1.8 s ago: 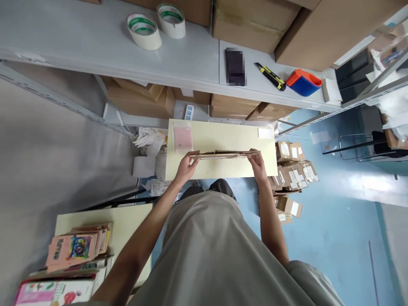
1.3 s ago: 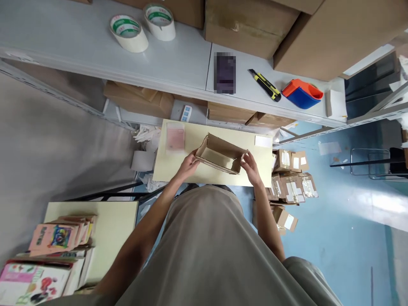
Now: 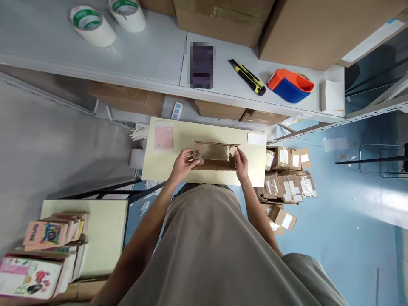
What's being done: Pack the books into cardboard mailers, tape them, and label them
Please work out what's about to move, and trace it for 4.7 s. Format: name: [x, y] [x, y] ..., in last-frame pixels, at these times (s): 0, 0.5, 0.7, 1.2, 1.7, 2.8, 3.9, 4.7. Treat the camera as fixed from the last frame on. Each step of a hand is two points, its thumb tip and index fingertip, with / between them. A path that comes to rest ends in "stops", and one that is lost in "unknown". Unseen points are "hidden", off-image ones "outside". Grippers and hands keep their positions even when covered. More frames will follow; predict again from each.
small brown cardboard box: [215, 156] [212, 153] [211, 156] [213, 151] [210, 155] [210, 155] [209, 152] [204, 152]
left hand: [201, 161]/[194, 152] [194, 159]/[194, 149] [192, 161]/[194, 150] [193, 161]/[196, 153] [196, 158]/[187, 144] [194, 151]/[193, 149] [192, 146]/[191, 146] [277, 105]/[275, 106]
right hand: [237, 151]/[233, 148] [234, 156]/[230, 151] [229, 160]/[230, 151] [229, 154]/[229, 149] [230, 152]/[231, 150] [227, 154]/[230, 153] [227, 151]/[228, 150] [280, 95]/[288, 82]

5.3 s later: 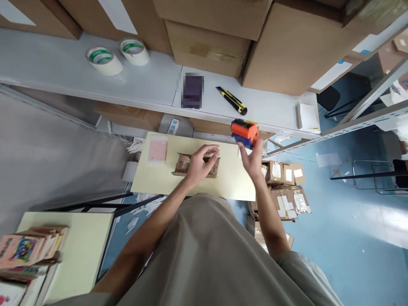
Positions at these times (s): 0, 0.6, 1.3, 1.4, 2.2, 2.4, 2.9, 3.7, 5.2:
orange and blue tape dispenser: [245, 133] [192, 160] [166, 165] [166, 166] [172, 184] [169, 183] [170, 179] [180, 166] [177, 175]
left hand: [218, 153]/[219, 150] [183, 171]/[184, 168] [142, 173]/[141, 163] [140, 174]/[141, 164] [144, 172]/[154, 175] [145, 172]/[156, 178] [154, 171]/[164, 176] [180, 161]/[179, 167] [188, 176]/[191, 171]
right hand: [240, 143]/[248, 133] [183, 171]/[197, 163] [177, 176]/[183, 166] [177, 178]/[182, 169] [169, 193]/[181, 178] [162, 189]/[181, 183] [163, 184]/[183, 183] [174, 170]/[191, 172] [170, 179]/[190, 179]

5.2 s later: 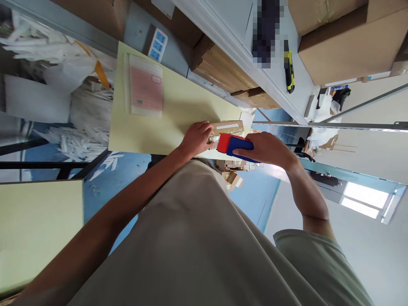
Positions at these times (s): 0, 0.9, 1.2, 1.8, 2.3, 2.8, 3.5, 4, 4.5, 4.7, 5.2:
small brown cardboard box: [220, 133] [232, 135] [237, 135] [234, 133] [237, 135] [236, 135] [238, 134] [265, 139] stops
orange and blue tape dispenser: [237, 146] [243, 134] [241, 132] [237, 137] [263, 141] [255, 140] [248, 137] [264, 130] [313, 91] [302, 88] [304, 92]
left hand: [210, 141]/[214, 136] [215, 144]/[209, 134] [215, 139]/[205, 133] [204, 124]/[201, 127] [206, 124]/[203, 130] [203, 126]/[200, 133] [203, 125]/[201, 133] [232, 117]/[223, 104] [303, 116]/[313, 104] [299, 120]/[307, 108] [212, 128]/[201, 121]
right hand: [232, 150]/[248, 152] [239, 138]/[243, 135] [236, 137]/[237, 130] [232, 138]/[233, 134] [258, 144]/[261, 145] [251, 142]/[253, 139] [242, 140]/[244, 139] [258, 133]/[260, 133] [305, 99]/[302, 93] [297, 96]/[298, 86] [243, 134]/[242, 126]

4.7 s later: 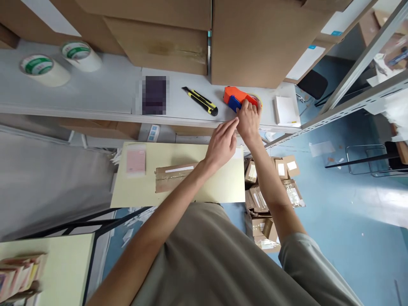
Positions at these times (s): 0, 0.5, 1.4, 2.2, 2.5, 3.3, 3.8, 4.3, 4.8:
small brown cardboard box: [177, 177] [177, 177] [172, 171] [169, 169] [169, 168] [167, 170] [176, 176] [178, 175] [181, 176]
left hand: [239, 135]/[243, 117] [161, 176]/[155, 172] [160, 178]/[163, 178] [156, 181]/[163, 178] [159, 176]/[166, 172] [155, 173]/[160, 165] [166, 189]/[162, 175] [163, 187]/[160, 173] [136, 175]/[134, 167]
right hand: [243, 109]/[241, 100] [202, 171]/[207, 162] [203, 173]/[203, 168] [198, 190]/[199, 185] [199, 197]/[201, 193] [193, 176]/[197, 172] [195, 188]/[197, 176] [203, 185]/[203, 171] [140, 165]/[143, 159]

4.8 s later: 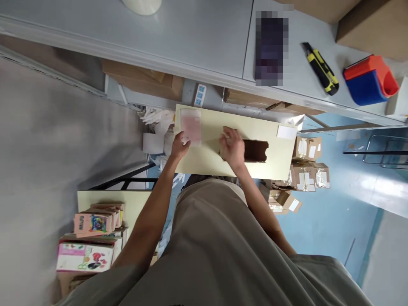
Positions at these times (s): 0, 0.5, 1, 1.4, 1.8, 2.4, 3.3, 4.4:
pink book in plastic sleeve: [191, 128] [191, 125] [185, 128] [213, 134] [253, 139] [254, 149] [245, 152] [249, 152]
left hand: [191, 141]/[186, 132] [191, 142]/[192, 135] [176, 130]/[181, 129] [197, 135]/[203, 134] [236, 140]/[236, 135] [236, 147]/[242, 144] [233, 151]/[236, 147] [234, 153]/[228, 138]
right hand: [221, 135]/[219, 129] [195, 135]/[194, 134] [193, 142]/[192, 138] [217, 149]/[217, 146] [253, 150]/[251, 145] [261, 150]/[259, 140] stops

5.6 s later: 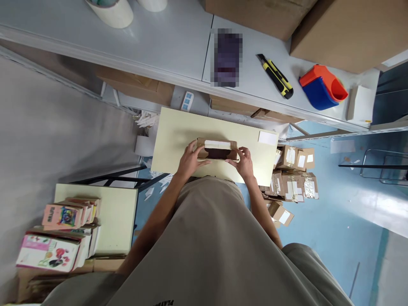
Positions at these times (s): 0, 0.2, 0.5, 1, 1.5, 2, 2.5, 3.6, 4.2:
orange and blue tape dispenser: [323, 88] [323, 88] [323, 88] [323, 88] [323, 88] [323, 88] [323, 88] [267, 143] [224, 156]
left hand: [209, 159]/[205, 147] [205, 155]/[206, 149] [204, 152]/[204, 147] [201, 149]/[199, 145] [206, 147]/[202, 146] [205, 146]/[201, 145] [268, 127]/[266, 121] [255, 156]/[252, 152] [202, 146]/[212, 151]
right hand: [225, 158]/[232, 149] [229, 154]/[232, 150] [235, 149]/[235, 152] [236, 152]/[237, 152] [240, 154]/[239, 155] [240, 153]/[238, 155] [291, 127]/[293, 116] [260, 152]/[263, 145] [219, 166]/[227, 157]

